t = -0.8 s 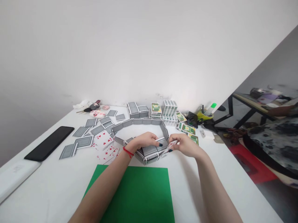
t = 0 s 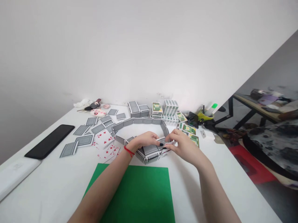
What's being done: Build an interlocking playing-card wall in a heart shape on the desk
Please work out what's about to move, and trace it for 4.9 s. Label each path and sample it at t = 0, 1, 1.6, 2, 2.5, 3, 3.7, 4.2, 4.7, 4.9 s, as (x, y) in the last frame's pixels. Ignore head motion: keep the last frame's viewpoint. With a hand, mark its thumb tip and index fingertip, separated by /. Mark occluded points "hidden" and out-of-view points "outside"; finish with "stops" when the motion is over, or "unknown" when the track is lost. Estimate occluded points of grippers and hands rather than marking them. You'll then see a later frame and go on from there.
right hand: (166, 145)/(166, 144) (176, 138)/(174, 133) (176, 143)/(165, 147) (171, 147)/(162, 151) (170, 146)/(170, 148) (167, 147)/(167, 148) (168, 145)/(169, 149) (169, 146)/(173, 153) (169, 147)/(175, 154) (168, 146)/(173, 153)

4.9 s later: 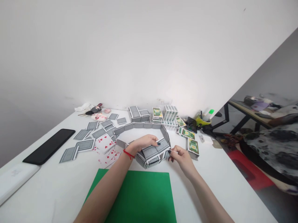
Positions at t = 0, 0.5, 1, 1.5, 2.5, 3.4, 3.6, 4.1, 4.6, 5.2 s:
right hand: (169, 150)/(174, 157) (168, 149)/(169, 155) (167, 149)/(168, 155) (167, 149)/(169, 155) (167, 149)/(168, 155) (164, 151)/(168, 156) (165, 151)/(168, 157) (164, 151)/(166, 153) stops

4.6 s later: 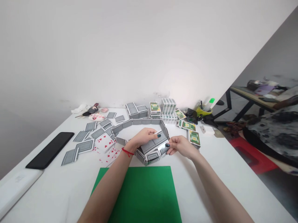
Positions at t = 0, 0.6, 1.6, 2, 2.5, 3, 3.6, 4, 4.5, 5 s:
left hand: (159, 137)/(158, 139) (160, 138)/(159, 140) (161, 140)/(159, 142) (161, 140)/(153, 141) (161, 140)/(156, 142) (162, 140)/(157, 142) (161, 140)/(154, 142) (162, 141)/(160, 144) stops
right hand: (166, 145)/(168, 147) (166, 146)/(168, 148) (169, 148)/(167, 145) (171, 147)/(168, 138) (172, 147)/(170, 136) (172, 147)/(171, 138) (169, 152)/(175, 152) (167, 152)/(165, 162) (167, 151)/(165, 161) (159, 157)/(159, 160)

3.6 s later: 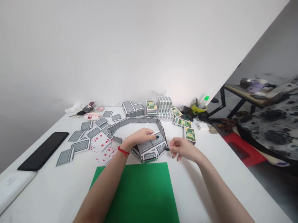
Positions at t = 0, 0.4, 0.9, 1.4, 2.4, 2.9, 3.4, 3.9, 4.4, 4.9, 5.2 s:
interlocking playing-card wall: (146, 147) (147, 148) (147, 147) (147, 148) (148, 148) (149, 149) (149, 149) (152, 153) (137, 141) (135, 142) (135, 142)
left hand: (157, 138)/(150, 140) (158, 138)/(156, 142) (158, 139)/(156, 143) (158, 139)/(155, 142) (160, 141)/(155, 144) (161, 142)/(157, 145) (160, 140)/(160, 140) (164, 140)/(160, 143) (164, 143)/(162, 144) (165, 147)/(162, 151) (162, 148)/(160, 152)
right hand: (165, 149)/(171, 148) (163, 149)/(161, 159) (163, 148)/(161, 157) (155, 155)/(156, 157) (153, 157)/(161, 160) (154, 156)/(160, 160) (164, 151)/(167, 148) (166, 147)/(168, 150) (166, 148)/(168, 149) (166, 151)/(167, 150) (165, 151)/(167, 149)

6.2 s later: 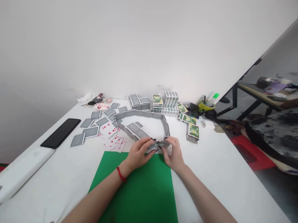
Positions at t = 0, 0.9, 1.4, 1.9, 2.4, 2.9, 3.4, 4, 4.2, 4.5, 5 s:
interlocking playing-card wall: (154, 146) (153, 141) (153, 138) (154, 139) (153, 136) (154, 142) (156, 140) (154, 137) (155, 138) (159, 146) (160, 147)
left hand: (153, 150)/(154, 142) (149, 148)/(154, 140) (149, 147)/(152, 138) (149, 146)/(155, 143) (149, 141)/(147, 127) (149, 145)/(150, 140) (156, 150)/(160, 143) (158, 148)/(162, 144) (158, 148)/(162, 144) (159, 147)/(161, 147) (157, 146)/(160, 148)
right hand: (165, 148)/(165, 140) (164, 147)/(166, 134) (161, 147)/(158, 136) (162, 147)/(157, 138) (165, 140)/(171, 123) (168, 145)/(164, 139) (168, 144)/(164, 134) (168, 143)/(163, 132) (166, 150)/(160, 142) (168, 149)/(162, 148) (170, 149)/(162, 152)

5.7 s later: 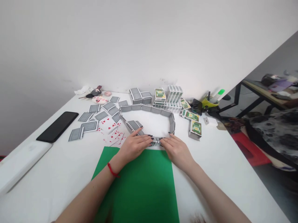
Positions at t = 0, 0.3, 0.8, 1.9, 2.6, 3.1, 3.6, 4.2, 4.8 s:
left hand: (149, 145)/(154, 143) (148, 146)/(154, 144) (152, 143)/(155, 138) (151, 140)/(149, 139) (149, 141)/(150, 142) (149, 141)/(150, 140) (152, 140)/(156, 138) (151, 144)/(157, 132) (152, 149)/(157, 131)
right hand: (167, 146)/(158, 143) (166, 147)/(158, 143) (162, 143)/(161, 132) (166, 140)/(166, 141) (166, 142)/(165, 143) (166, 140)/(163, 139) (167, 140)/(162, 140) (166, 147)/(165, 129) (162, 148)/(160, 132)

